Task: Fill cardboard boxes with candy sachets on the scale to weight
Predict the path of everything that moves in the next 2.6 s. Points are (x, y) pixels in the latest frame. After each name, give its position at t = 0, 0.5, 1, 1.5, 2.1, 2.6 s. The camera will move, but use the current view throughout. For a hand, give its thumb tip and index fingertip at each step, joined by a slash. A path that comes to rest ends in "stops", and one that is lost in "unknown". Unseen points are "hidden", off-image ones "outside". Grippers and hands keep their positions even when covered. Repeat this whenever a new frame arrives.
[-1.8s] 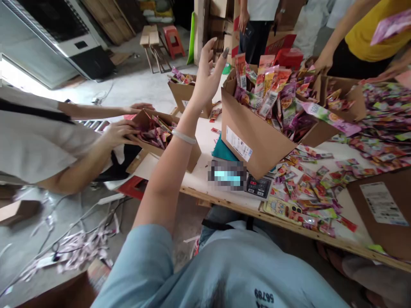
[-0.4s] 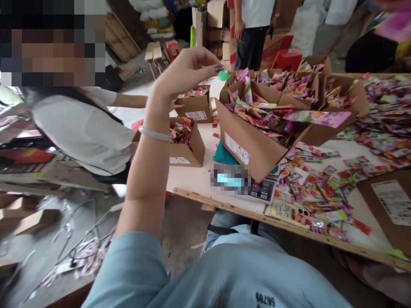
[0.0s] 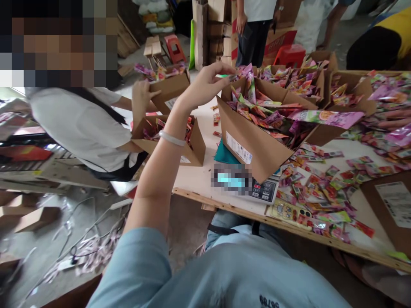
few purple candy sachets: hidden (313, 50) (374, 88) hidden hidden hidden

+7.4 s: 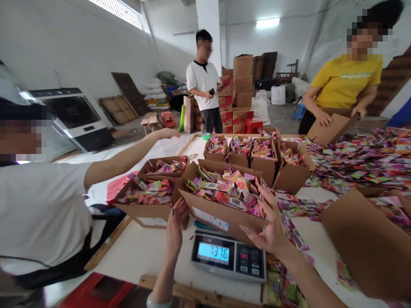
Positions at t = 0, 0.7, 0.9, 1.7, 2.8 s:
open cardboard box of sachets: (225, 198) (230, 204) (231, 211) stops
left hand: (174, 207)/(182, 199) (188, 213)/(193, 202) (178, 215)/(186, 200) (167, 221)/(177, 206) (172, 208)/(172, 191)
right hand: (246, 224)/(258, 201) (251, 221)/(267, 199) (269, 240)/(291, 199) unknown

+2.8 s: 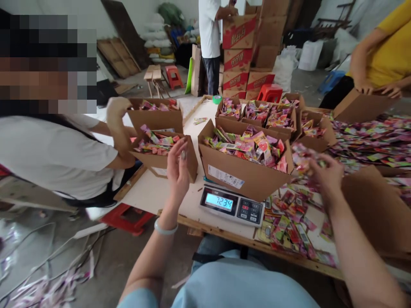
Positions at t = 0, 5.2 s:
left hand: (184, 157)/(183, 142) (208, 132)/(213, 115)
right hand: (309, 156)/(312, 155) (308, 130)/(313, 117)

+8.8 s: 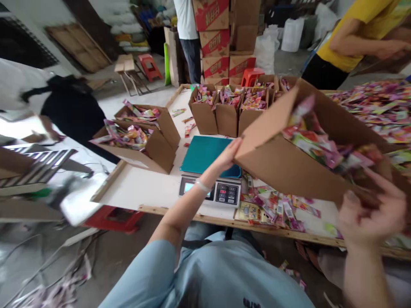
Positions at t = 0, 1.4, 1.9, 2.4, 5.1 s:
open cardboard box of sachets: (315, 147) (205, 139) stops
open cardboard box of sachets: hidden (263, 184) (263, 184) (263, 184) (324, 194)
left hand: (241, 140)/(246, 141) (154, 144)/(155, 121) (134, 153)/(136, 130) (134, 152)/(135, 131) unknown
right hand: (336, 195)/(357, 191) (269, 186)/(280, 176) unknown

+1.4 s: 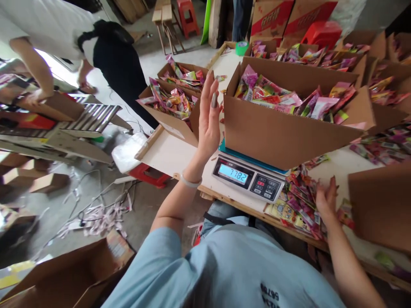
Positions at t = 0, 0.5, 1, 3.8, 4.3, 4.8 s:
open cardboard box of sachets: (383, 208) (383, 208) (383, 208) outside (311, 109) (282, 109)
left hand: (214, 111)/(214, 77) (188, 119)/(190, 88) (188, 117)/(187, 89) unknown

